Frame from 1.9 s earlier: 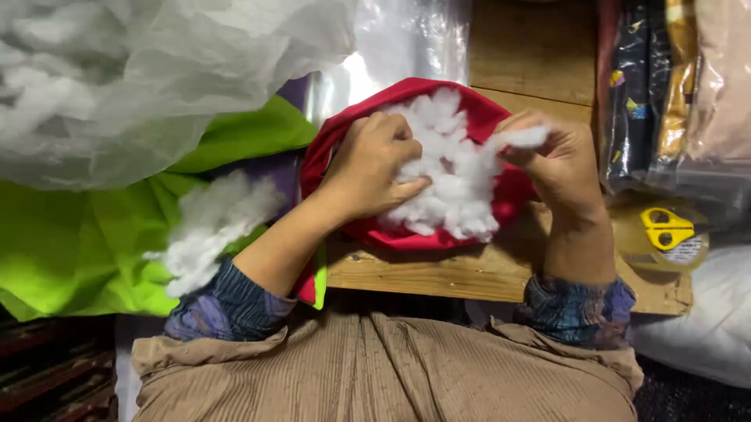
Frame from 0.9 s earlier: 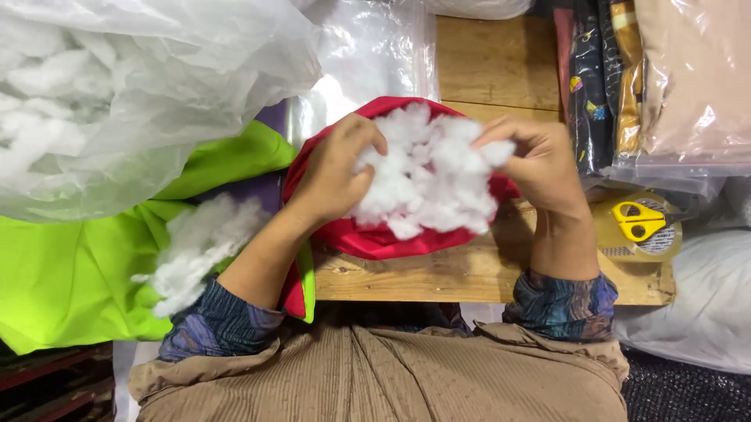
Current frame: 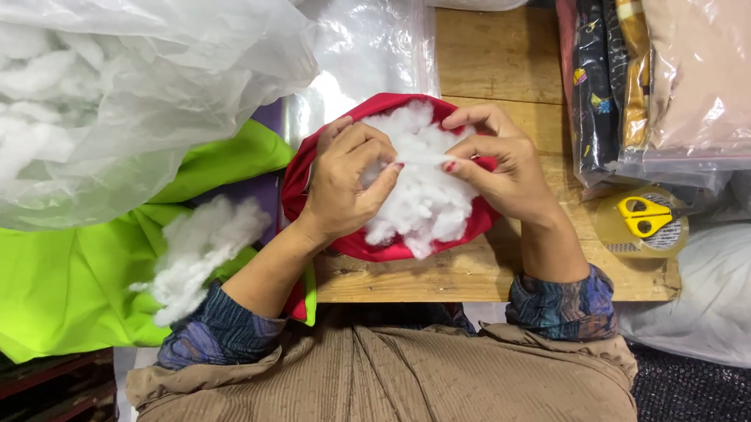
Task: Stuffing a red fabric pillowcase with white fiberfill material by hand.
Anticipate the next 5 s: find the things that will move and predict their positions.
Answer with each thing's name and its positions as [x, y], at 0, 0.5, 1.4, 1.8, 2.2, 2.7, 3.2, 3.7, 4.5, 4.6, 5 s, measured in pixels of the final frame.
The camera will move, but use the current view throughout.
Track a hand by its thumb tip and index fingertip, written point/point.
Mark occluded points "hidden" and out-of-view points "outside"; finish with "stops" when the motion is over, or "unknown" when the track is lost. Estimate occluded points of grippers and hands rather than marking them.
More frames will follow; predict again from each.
large wad of white fiberfill: [417, 182] [399, 169] [405, 161] [415, 162] [411, 160] [398, 160] [429, 156] [431, 151] [413, 176] stops
left hand: [400, 163]/[390, 166] [383, 162]/[377, 159] [353, 165]/[378, 134] [350, 163]/[369, 127] [342, 146]/[355, 107] [378, 163]/[374, 96] [401, 200]/[394, 112] [342, 138]/[353, 132] [383, 180]/[406, 145] [378, 190]/[406, 166] [350, 182]/[372, 169]
right hand: [444, 162]/[443, 161] [426, 205]/[406, 182] [413, 206]/[418, 117] [448, 169]/[454, 139] [457, 177]/[459, 144] [405, 212]/[410, 123] [433, 167]/[441, 135] [445, 146]/[447, 124] [423, 215]/[422, 114] [393, 210]/[403, 137] [425, 183]/[436, 164]

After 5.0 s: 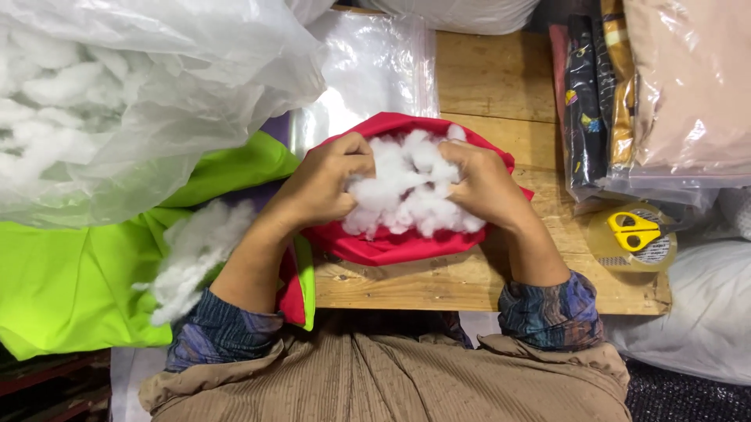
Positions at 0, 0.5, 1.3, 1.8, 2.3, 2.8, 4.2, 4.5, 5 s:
large wad of white fiberfill: [407, 185] [398, 186] [393, 189] [402, 184] [399, 188] [408, 183] [403, 181] [420, 175] [400, 178]
left hand: [352, 191]/[373, 179] [377, 188]/[361, 190] [326, 194]/[330, 187] [336, 177]/[328, 177] [358, 188]/[364, 167] [345, 162]/[358, 153] [366, 180]/[377, 160] [359, 176]/[369, 156] [360, 188]/[374, 175]
right hand: [423, 194]/[435, 176] [427, 200]/[412, 162] [427, 169]/[431, 157] [449, 165]/[448, 160] [411, 211]/[425, 167] [453, 167]/[462, 152] [432, 181]/[432, 177] [485, 157]/[487, 156] [426, 169]/[443, 161]

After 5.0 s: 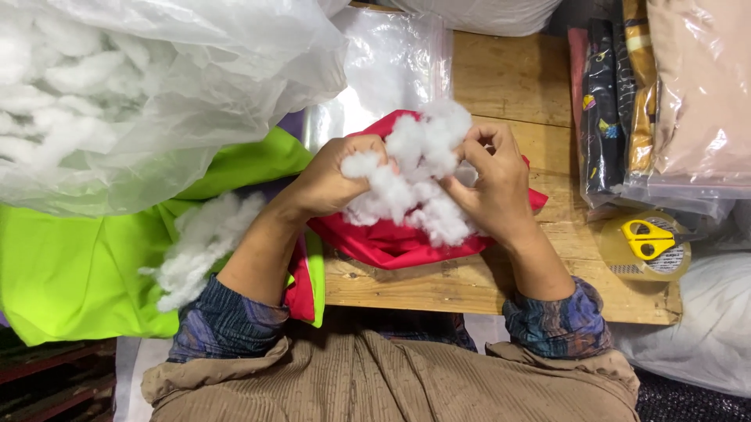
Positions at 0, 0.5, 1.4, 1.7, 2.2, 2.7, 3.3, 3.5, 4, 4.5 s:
large wad of white fiberfill: [414, 176] [418, 191] [418, 185] [413, 188] [430, 188] [424, 183] [427, 191] [415, 189] [422, 180] [425, 185]
left hand: [374, 185]/[389, 173] [396, 205]/[404, 185] [382, 172]/[388, 141] [378, 190]/[401, 139] [384, 179]/[391, 165] [379, 185]/[402, 140] [389, 197]/[413, 163] [403, 200]/[421, 154] [390, 196]/[412, 160] [413, 229]/[424, 162]
right hand: [441, 168]/[458, 160] [401, 211]/[407, 159] [440, 180]/[427, 163] [392, 215]/[392, 171] [453, 183]/[456, 176] [445, 177]/[449, 166] [455, 267]/[425, 179] [426, 218]/[417, 177] [434, 206]/[427, 159] [436, 193]/[438, 141]

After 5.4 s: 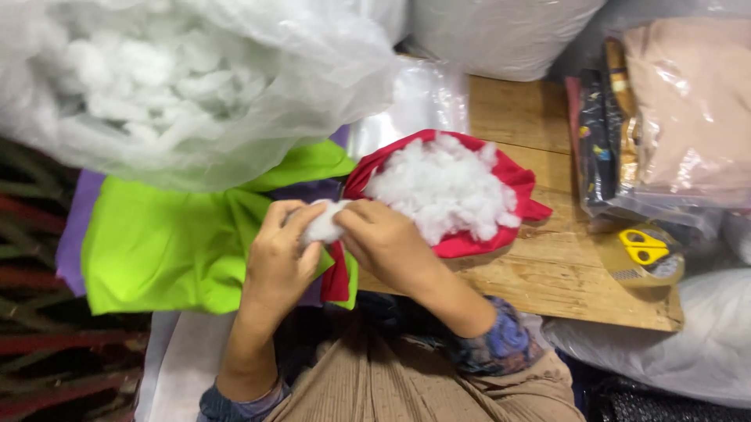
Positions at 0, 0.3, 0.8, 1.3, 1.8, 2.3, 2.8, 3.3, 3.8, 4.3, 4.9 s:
small clump of white fiberfill: [324, 223] [448, 158] [443, 161] [441, 159] [439, 154] [441, 154] [433, 153] [432, 156] [445, 161] [430, 147] [455, 166]
left hand: [315, 243]/[325, 205] [461, 180]/[467, 125] [436, 161]/[435, 142] [434, 161]/[430, 144] [443, 159]/[428, 151] [422, 151]/[412, 142] [413, 148]/[426, 118] [438, 162]/[438, 142] [446, 168]/[433, 162] [421, 148]/[432, 120] [454, 179]/[450, 166]
right hand: [343, 232]/[338, 226] [469, 168]/[471, 138] [493, 158]/[498, 147] [511, 149]/[514, 145] [453, 194]/[462, 174] [504, 158]/[517, 151] [487, 171]/[504, 155] [481, 178]/[481, 159] [494, 167]/[498, 161] [533, 162]/[567, 139] [469, 175]/[475, 167]

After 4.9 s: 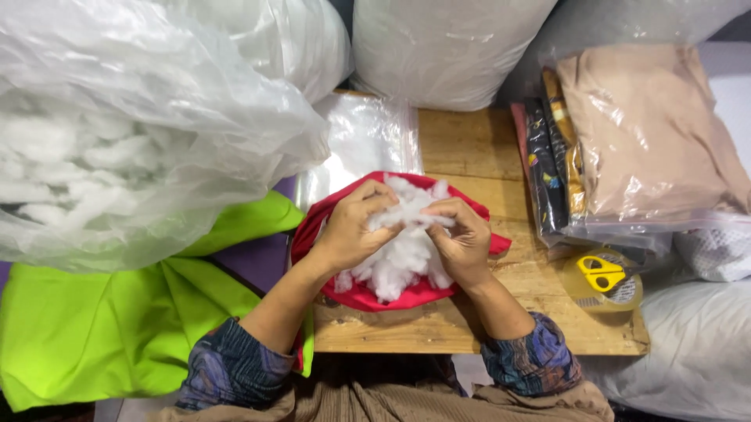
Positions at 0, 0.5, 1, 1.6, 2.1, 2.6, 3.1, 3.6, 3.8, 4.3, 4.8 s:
small clump of white fiberfill: [405, 212] [391, 201] [394, 216] [391, 203] [394, 210] [402, 205] [396, 216] [398, 203] [392, 217] [405, 206] [399, 204]
left hand: [405, 226]/[400, 212] [383, 191]/[380, 190] [397, 218]/[394, 209] [382, 208]/[385, 182] [382, 223]/[397, 194] [382, 216]/[390, 187] [400, 217]/[403, 210] [383, 210]/[385, 187] [392, 223]/[399, 201] [396, 216]/[388, 210] [397, 219]/[388, 203]
right hand: [420, 221]/[425, 212] [416, 234]/[423, 201] [403, 230]/[406, 203] [473, 191]/[478, 179] [398, 235]/[402, 230] [444, 215]/[443, 187] [409, 219]/[411, 204] [435, 205]/[438, 189] [393, 241]/[403, 207] [445, 196]/[443, 196] [436, 203]/[433, 194]

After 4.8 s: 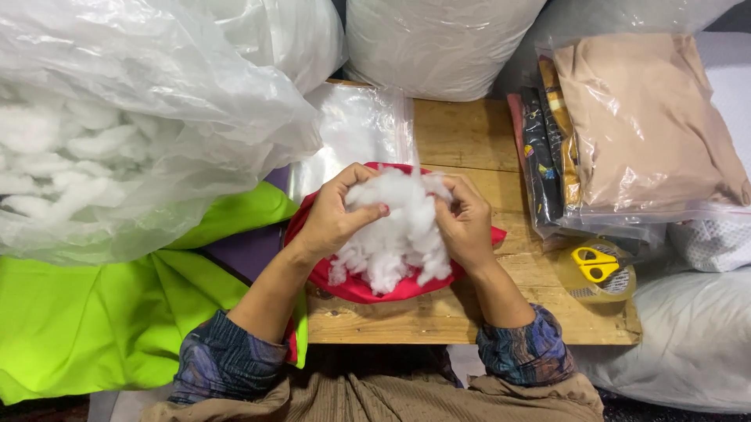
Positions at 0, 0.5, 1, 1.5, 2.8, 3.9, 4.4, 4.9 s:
small clump of white fiberfill: [393, 196] [393, 195] [398, 181] [402, 211] [398, 221] [388, 213] [395, 205] [398, 214]
left hand: [390, 211]/[381, 194] [384, 200]/[382, 195] [377, 187]/[380, 144] [404, 227]/[403, 208] [397, 244]/[393, 231] [387, 228]/[386, 195] [380, 224]/[381, 199] [413, 243]/[405, 190]
right hand: [430, 194]/[428, 185] [419, 202]/[422, 197] [439, 192]/[454, 195] [417, 205]/[423, 207] [421, 211]/[435, 214] [393, 228]/[394, 197] [451, 186]/[460, 186] [408, 218]/[415, 208]

